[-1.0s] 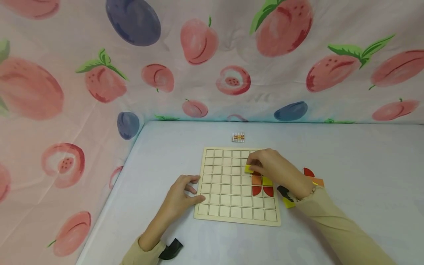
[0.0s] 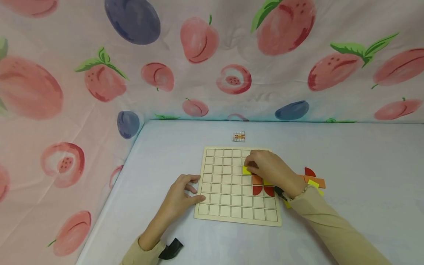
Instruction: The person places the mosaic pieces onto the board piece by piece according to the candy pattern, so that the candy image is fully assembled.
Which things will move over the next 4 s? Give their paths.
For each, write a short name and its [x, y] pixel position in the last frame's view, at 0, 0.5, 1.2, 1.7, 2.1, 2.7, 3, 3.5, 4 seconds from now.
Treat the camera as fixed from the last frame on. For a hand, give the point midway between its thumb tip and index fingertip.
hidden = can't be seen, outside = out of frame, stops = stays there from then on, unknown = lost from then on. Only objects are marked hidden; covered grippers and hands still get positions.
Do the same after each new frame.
right hand: [248, 168] [255, 170] [275, 178] [284, 188] [289, 191] [287, 191] [287, 191] [288, 189] [284, 187]

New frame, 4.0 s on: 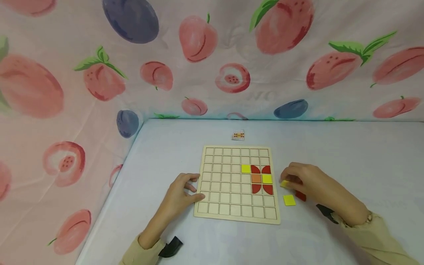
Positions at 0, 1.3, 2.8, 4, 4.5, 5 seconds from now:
yellow square tile: [285, 184] [246, 185] [245, 188] stops
right hand: [283, 185] [247, 185] [245, 187] [283, 181] [293, 180] [295, 181]

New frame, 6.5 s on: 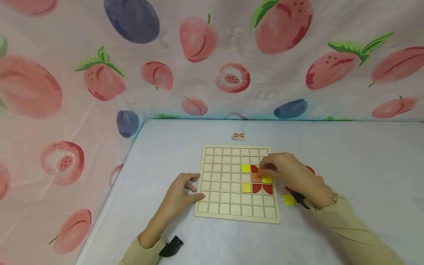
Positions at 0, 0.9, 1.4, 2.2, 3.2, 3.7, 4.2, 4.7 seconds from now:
orange square tile: [261, 173] [245, 176] stops
right hand: [261, 174] [244, 174] [245, 176] [248, 177] [275, 179] [284, 184] [288, 189] [289, 191]

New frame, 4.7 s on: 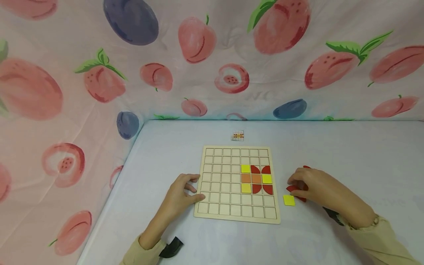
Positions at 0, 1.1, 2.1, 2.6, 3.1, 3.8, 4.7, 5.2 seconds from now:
yellow square tile: [289, 199] [289, 199] [288, 199] [286, 196] [271, 184] [253, 172] [237, 168] [236, 168]
right hand: [289, 191] [291, 192] [286, 202] [283, 199] [269, 189] [252, 175] [237, 169] [235, 166]

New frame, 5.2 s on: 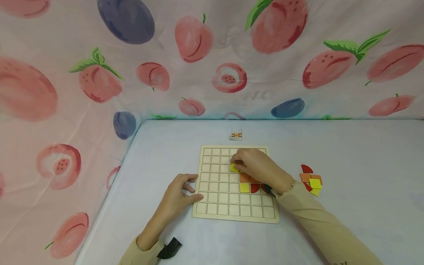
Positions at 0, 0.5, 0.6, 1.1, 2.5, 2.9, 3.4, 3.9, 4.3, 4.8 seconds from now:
right hand: [234, 165] [233, 167] [233, 167] [238, 166] [272, 170] [284, 173] [295, 176] [301, 181] [303, 181] [299, 182]

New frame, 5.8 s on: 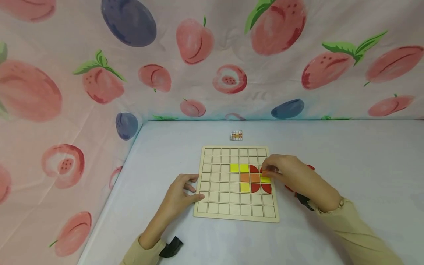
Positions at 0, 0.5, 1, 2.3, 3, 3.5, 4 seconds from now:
orange square tile: [266, 174] [250, 175] [239, 177] [234, 178] stops
right hand: [264, 176] [249, 175] [237, 176] [233, 178] [243, 178] [256, 178] [271, 177]

